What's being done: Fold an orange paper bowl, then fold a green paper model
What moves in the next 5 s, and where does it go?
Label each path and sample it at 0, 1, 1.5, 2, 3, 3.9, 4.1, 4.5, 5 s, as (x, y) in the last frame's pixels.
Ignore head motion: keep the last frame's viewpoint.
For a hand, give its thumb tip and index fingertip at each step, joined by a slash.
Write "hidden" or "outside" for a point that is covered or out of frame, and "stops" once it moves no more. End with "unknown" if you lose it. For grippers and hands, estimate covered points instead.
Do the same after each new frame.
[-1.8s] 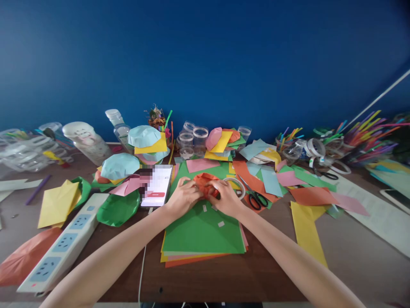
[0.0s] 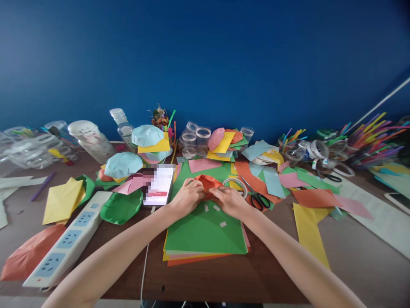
left hand: (205, 197)/(207, 198) (195, 191)/(203, 195) (202, 193)/(204, 195) (207, 195)/(207, 195) (204, 194)/(206, 194) (199, 191)/(205, 192) stops

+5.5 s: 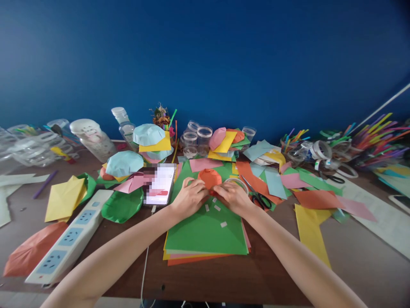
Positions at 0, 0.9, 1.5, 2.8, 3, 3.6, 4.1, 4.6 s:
left hand: (208, 195)/(209, 193) (201, 190)/(204, 193) (208, 195)/(208, 193) (201, 192)/(206, 194) (204, 194)/(204, 194) (202, 193)/(206, 197) (202, 195)/(209, 198) (198, 181)/(197, 184)

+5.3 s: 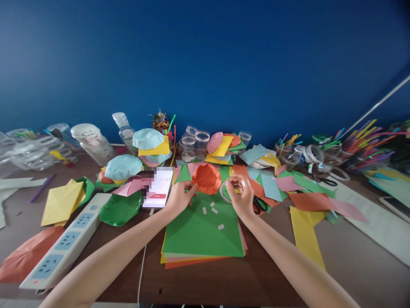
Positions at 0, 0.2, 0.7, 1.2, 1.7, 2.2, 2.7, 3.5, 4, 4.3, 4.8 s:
left hand: (198, 185)/(196, 195) (198, 184)/(196, 192) (198, 185)/(194, 195) (201, 196)/(202, 198) (197, 197)/(200, 199) (203, 198)/(207, 196) (203, 195)/(205, 194) (204, 195)/(205, 193) (204, 194)/(206, 193) stops
right hand: (228, 183)/(231, 178) (220, 186)/(221, 182) (216, 190)/(219, 182) (212, 192)/(217, 183) (212, 197)/(208, 190) (212, 196)/(207, 189) (211, 193)/(207, 184) (214, 196)/(206, 187) (214, 196)/(207, 189) (216, 194)/(209, 188) (213, 196)/(208, 190)

